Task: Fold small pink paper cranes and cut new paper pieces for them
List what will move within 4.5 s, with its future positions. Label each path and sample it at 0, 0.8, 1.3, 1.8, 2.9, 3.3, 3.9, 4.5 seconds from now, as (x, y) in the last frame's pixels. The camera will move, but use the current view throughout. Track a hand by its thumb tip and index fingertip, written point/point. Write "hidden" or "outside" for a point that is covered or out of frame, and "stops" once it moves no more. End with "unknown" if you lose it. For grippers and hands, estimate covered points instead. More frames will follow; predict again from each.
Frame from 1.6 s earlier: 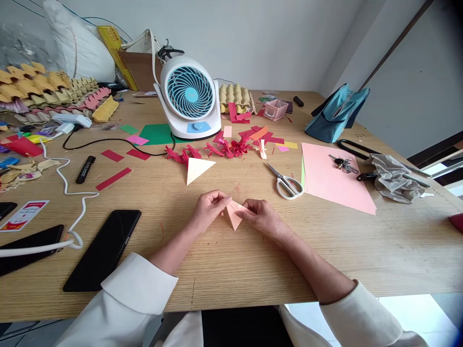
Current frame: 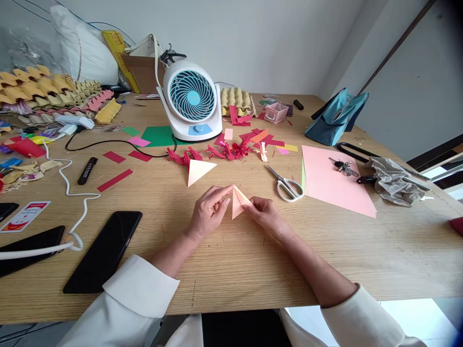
small pink folded origami paper: (238, 202) (234, 210) (225, 214) (226, 214) (231, 216) (236, 218) stops
left hand: (228, 199)/(234, 187) (237, 207)/(233, 214) (226, 204)/(218, 211) (230, 211)/(227, 208) (231, 228)/(239, 214) (239, 235)/(239, 215) (234, 231)/(239, 219) (243, 243)/(245, 215)
right hand: (242, 206)/(252, 214) (239, 212)/(244, 216) (240, 216)/(233, 216) (240, 216)/(236, 220) (256, 213)/(253, 216) (264, 209)/(258, 211) (249, 221)/(246, 224) (250, 216)/(250, 221)

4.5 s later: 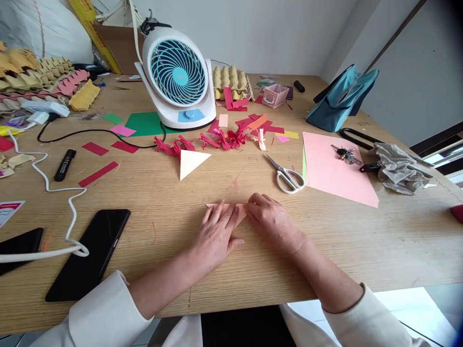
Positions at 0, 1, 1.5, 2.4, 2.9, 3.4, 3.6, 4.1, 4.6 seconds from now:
left hand: (241, 238)/(243, 209) (242, 245)/(243, 212) (244, 232)/(244, 214) (233, 215)/(241, 198) (232, 209)/(235, 201) (234, 208)/(236, 210) (237, 209)/(237, 212) (236, 209)/(235, 214) (231, 204)/(231, 211)
right hand: (248, 210)/(248, 215) (255, 221)/(247, 215) (260, 204)/(255, 205) (255, 201)/(256, 203) (252, 199)/(253, 197) (247, 206)/(250, 207) (244, 209)/(249, 211) (247, 210)/(248, 213) (252, 202)/(256, 209)

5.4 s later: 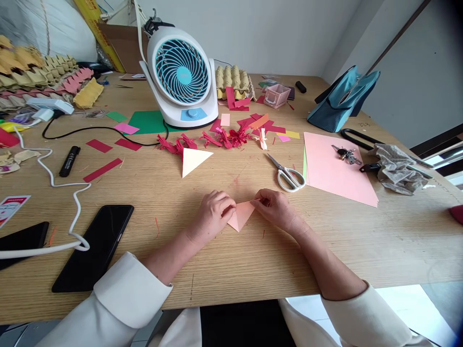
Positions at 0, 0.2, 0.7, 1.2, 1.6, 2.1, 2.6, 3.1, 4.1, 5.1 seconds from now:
left hand: (233, 207)/(234, 209) (231, 210)/(235, 213) (233, 213)/(235, 214) (231, 214)/(238, 213) (232, 220)/(243, 215) (233, 221)/(240, 216) (231, 218)/(239, 210) (231, 217)/(238, 212) (231, 215)/(242, 208) (232, 215)/(241, 209)
right hand: (254, 202)/(257, 207) (254, 200)/(256, 205) (249, 206)/(250, 205) (251, 203)/(253, 206) (254, 202)/(256, 206) (249, 204)/(251, 207) (248, 209)/(245, 214) (246, 216)/(240, 217) (252, 222)/(239, 216) (251, 223)/(240, 220)

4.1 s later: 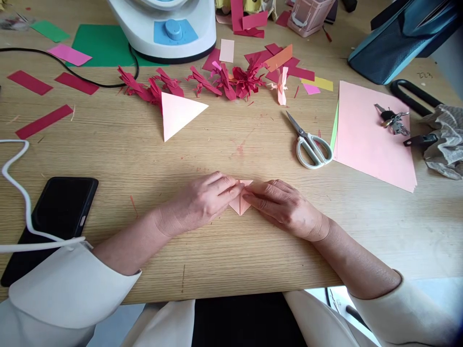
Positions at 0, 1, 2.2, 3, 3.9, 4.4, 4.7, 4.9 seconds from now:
left hand: (232, 197)/(246, 188) (232, 197)/(245, 189) (228, 201)/(246, 193) stops

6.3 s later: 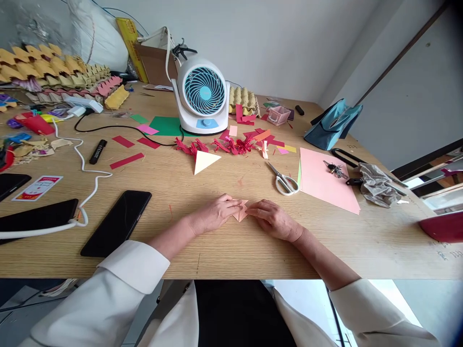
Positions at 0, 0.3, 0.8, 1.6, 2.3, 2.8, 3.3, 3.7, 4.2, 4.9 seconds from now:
left hand: (232, 212)/(246, 208) (237, 217)/(246, 212) (243, 231)/(249, 212) (246, 212)/(238, 200) (242, 203)/(246, 192) (241, 200)/(240, 201) (234, 195)/(237, 199) (239, 200)/(236, 200) (236, 201)/(237, 196) (239, 200)/(235, 187)
right hand: (257, 216)/(245, 214) (259, 212)/(251, 212) (258, 210)/(251, 209) (260, 205)/(253, 205) (245, 200)/(246, 197) (249, 202)/(249, 200) (248, 205)/(244, 207) (249, 207)/(241, 205) (248, 206)/(243, 206) (248, 204)/(244, 208)

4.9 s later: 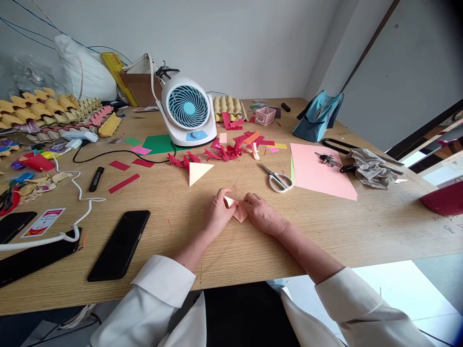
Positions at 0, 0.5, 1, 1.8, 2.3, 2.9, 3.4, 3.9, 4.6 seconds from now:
left hand: (235, 204)/(230, 192) (234, 206)/(235, 203) (234, 208)/(238, 208) (231, 217)/(244, 212) stops
right hand: (245, 207)/(242, 211) (245, 208)/(240, 209) (245, 208)/(240, 209) (244, 208)/(240, 208) (245, 208)/(240, 208) (246, 211)/(242, 213) (248, 225)/(237, 223) stops

